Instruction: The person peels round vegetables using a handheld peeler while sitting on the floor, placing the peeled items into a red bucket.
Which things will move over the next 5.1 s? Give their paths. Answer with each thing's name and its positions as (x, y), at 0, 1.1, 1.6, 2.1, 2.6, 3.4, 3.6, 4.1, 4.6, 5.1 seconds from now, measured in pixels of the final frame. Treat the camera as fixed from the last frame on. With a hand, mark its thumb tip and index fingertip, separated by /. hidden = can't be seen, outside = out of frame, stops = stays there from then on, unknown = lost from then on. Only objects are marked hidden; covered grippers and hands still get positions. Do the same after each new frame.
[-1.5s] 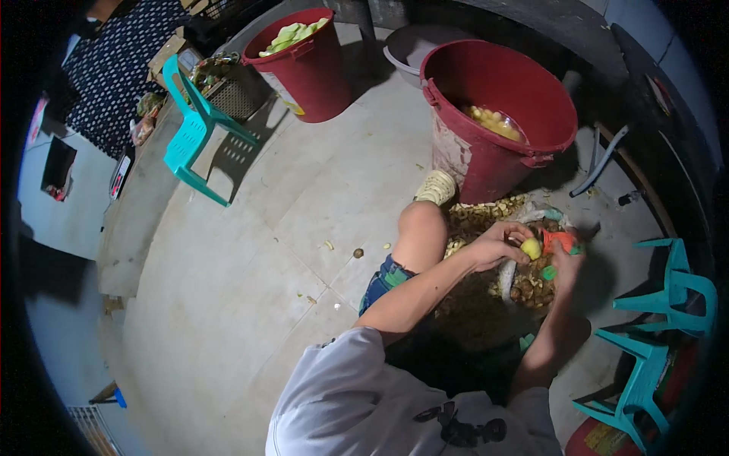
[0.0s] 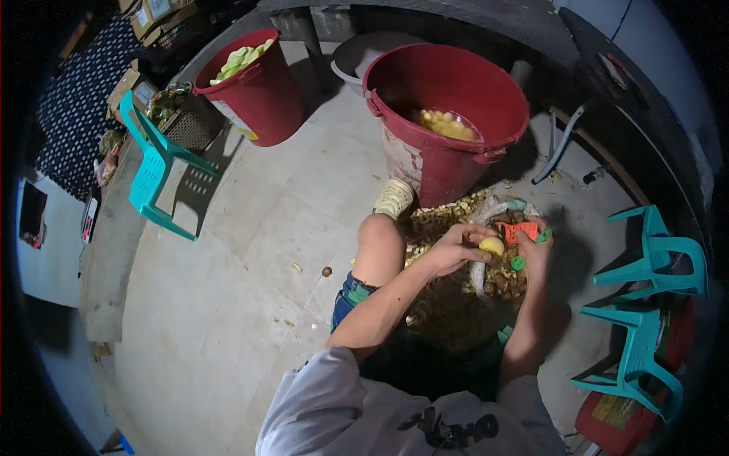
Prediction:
potato: (491, 246) (486, 239) (486, 253) (487, 240) (485, 235) (481, 235) (482, 235) (480, 232) (482, 237) (484, 240)
left hand: (486, 259)/(494, 234) (479, 244)/(487, 227) (479, 266)/(491, 239) (479, 249)/(488, 230) (476, 235)/(485, 223) (480, 251)/(483, 221) (480, 250)/(483, 221) (478, 248)/(481, 218) (480, 254)/(484, 223) (477, 252)/(484, 225)

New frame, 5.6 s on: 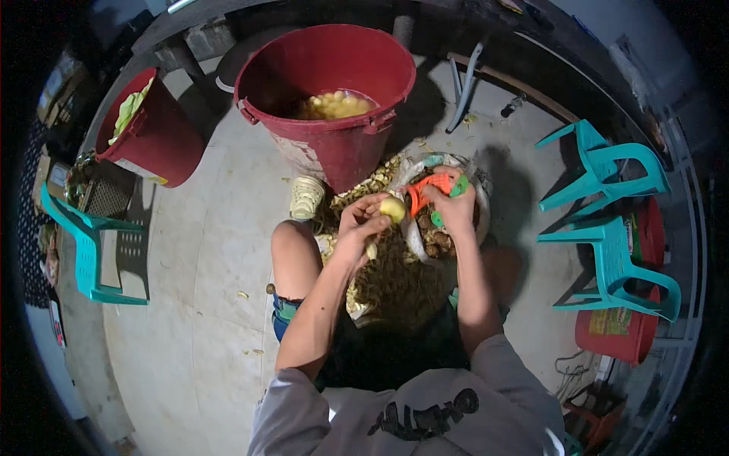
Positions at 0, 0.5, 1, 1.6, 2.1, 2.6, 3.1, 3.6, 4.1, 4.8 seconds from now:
orange peeler: (428, 189) (421, 200) (428, 196) (424, 202) (433, 197) (431, 190) (428, 196) (433, 198) (390, 227) (415, 215)
green-handled knife: (454, 194) (456, 202) (457, 197) (456, 198) (462, 196) (459, 196) (456, 195) (463, 196) (395, 220) (440, 205)
potato: (392, 210) (386, 211) (388, 216) (393, 222) (386, 213) (390, 218) (395, 221) (393, 218) (378, 203) (347, 130)
left hand: (386, 221)/(387, 199) (380, 214)/(383, 197) (392, 227)/(388, 201) (393, 227)/(392, 209) (376, 215)/(389, 200) (393, 229)/(389, 206) (395, 232)/(394, 208) (383, 229)/(393, 200) (381, 218)/(371, 191) (332, 159)/(351, 151)
right hand: (428, 190)/(439, 174) (427, 189)/(442, 172) (425, 193)/(435, 177) (424, 197)/(437, 178) (432, 194)/(443, 178) (424, 190)/(436, 179) (424, 194)/(436, 178) (435, 191)/(443, 177) (398, 225)/(399, 201) (412, 214)/(426, 195)

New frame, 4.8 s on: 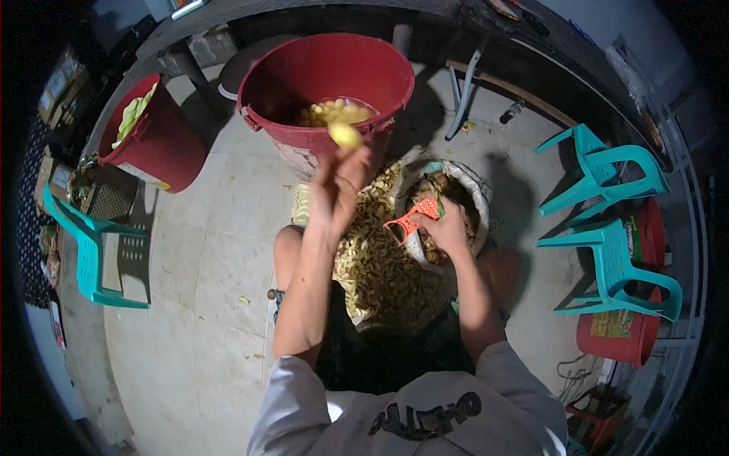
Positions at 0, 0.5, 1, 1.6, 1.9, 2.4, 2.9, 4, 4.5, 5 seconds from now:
orange peeler: (413, 218) (408, 228) (386, 195) (345, 187) (347, 187) (350, 189) (358, 193) (355, 193) (356, 189) (355, 185)
green-handled knife: (439, 207) (419, 209) (429, 211) (389, 238) (390, 238) (392, 236) (398, 232) (398, 232) (398, 231) (396, 226)
left hand: (331, 163)/(349, 155) (386, 207)/(373, 184) (392, 222)/(397, 195) (343, 200)/(370, 180) (347, 207)/(377, 186) (344, 199)/(372, 182) (349, 198)/(371, 189) stops
right hand: (411, 217)/(424, 198) (410, 229)/(420, 203) (428, 198)/(420, 190) (372, 233)/(376, 224) (370, 232)/(380, 224) (371, 229)/(380, 220) (375, 230)/(386, 221) (378, 227)/(387, 222) (380, 223)/(386, 220) (367, 226)/(381, 219)

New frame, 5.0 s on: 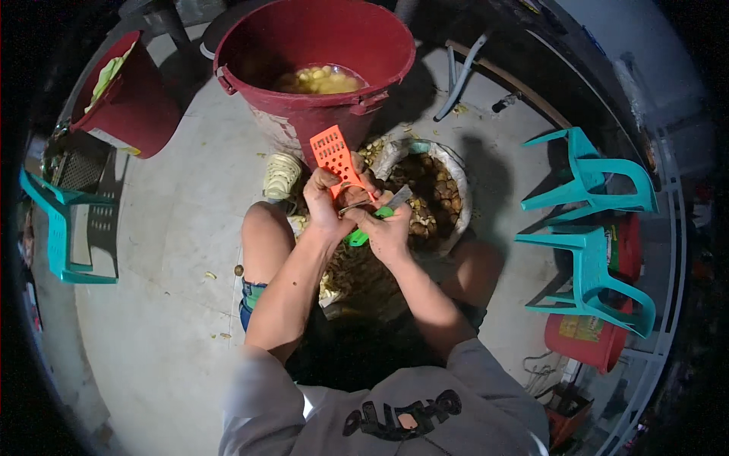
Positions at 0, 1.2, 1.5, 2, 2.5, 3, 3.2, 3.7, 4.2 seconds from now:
orange peeler: (338, 164) (388, 187) (451, 191) (516, 198) (507, 209) (488, 207) (468, 202) (414, 203) (417, 190)
green-handled knife: (380, 214) (467, 206) (478, 189) (543, 216) (536, 219) (516, 212) (497, 203) (444, 198) (441, 198)
potato: hidden hidden hidden hidden hidden (408, 200) (410, 177) (375, 215) (360, 220)
left hand: (333, 175)/(355, 166) (382, 203)/(377, 189) (411, 210)/(410, 180) (406, 245)/(406, 235) (430, 197)/(429, 180) (411, 200)/(414, 187) (405, 191)/(412, 168) (380, 232)/(381, 198) (356, 241)/(365, 206)
right hand: (347, 211)/(363, 205) (445, 213)/(449, 209) (458, 194)/(467, 185) (529, 206)/(536, 203) (518, 209)/(526, 211) (496, 206)/(509, 204) (473, 202)/(486, 196) (408, 206)/(423, 186) (404, 197)/(417, 179)

